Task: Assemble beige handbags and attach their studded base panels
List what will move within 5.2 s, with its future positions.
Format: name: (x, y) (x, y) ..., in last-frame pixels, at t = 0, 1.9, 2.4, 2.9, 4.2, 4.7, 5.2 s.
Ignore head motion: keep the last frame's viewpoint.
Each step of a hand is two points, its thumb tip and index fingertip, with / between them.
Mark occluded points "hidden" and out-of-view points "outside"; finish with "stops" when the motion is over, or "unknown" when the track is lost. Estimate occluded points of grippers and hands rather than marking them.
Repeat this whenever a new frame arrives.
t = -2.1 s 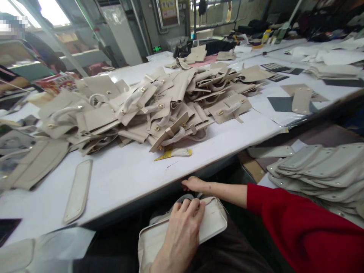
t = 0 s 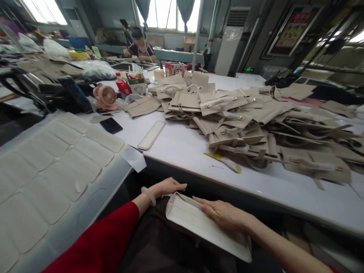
beige handbag: (208, 226) (200, 218) (201, 220) (202, 221) (206, 223) (202, 218) (205, 219)

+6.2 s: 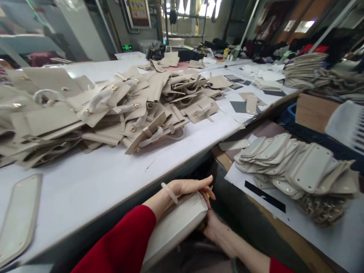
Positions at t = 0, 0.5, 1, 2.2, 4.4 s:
beige handbag: (175, 227) (172, 226) (172, 228) (173, 225) (182, 213)
yellow scraper tool with wrapped handle: hidden hidden (216, 200) (206, 227) (206, 174)
left hand: (212, 176)/(217, 204) (216, 195)/(211, 207) (201, 213)/(214, 208) (202, 211)/(211, 188) (192, 197)/(184, 210)

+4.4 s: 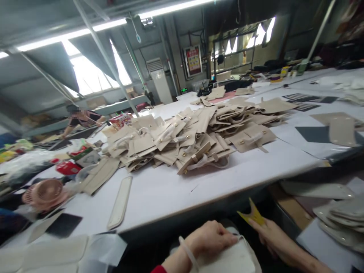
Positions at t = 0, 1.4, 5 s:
beige handbag: (225, 258) (221, 272) hidden
yellow scraper tool with wrapped handle: (259, 221) (256, 237) (168, 242)
left hand: (237, 242)/(227, 255) (240, 241)/(243, 237) unknown
right hand: (246, 222)/(256, 241) (236, 228)/(247, 229) (151, 263)/(164, 248)

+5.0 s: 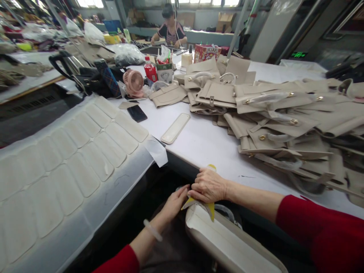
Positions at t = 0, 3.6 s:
yellow scraper tool with wrapped handle: (206, 193) (200, 259)
right hand: (189, 194)/(198, 192) (191, 230)/(176, 241)

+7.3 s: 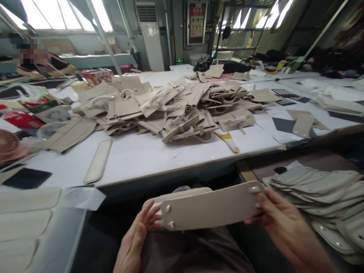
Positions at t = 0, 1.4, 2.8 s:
beige handbag: (185, 196) (181, 198) (177, 199)
beige studded base panel: (212, 207) (179, 200) (178, 199)
left hand: (138, 220)/(150, 203) (145, 203)/(141, 218) (148, 203)/(142, 219)
right hand: (259, 198)/(251, 194) (209, 192)/(217, 204) (208, 191)/(217, 202)

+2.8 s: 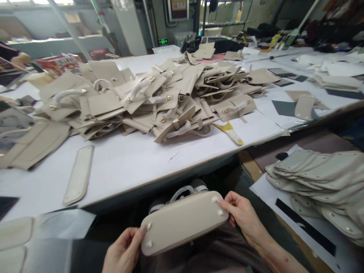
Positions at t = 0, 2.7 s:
beige handbag: (182, 212) (188, 217)
left hand: (147, 227)/(143, 243) (147, 230)/(150, 217)
right hand: (218, 198)/(228, 208) (221, 197)/(225, 200)

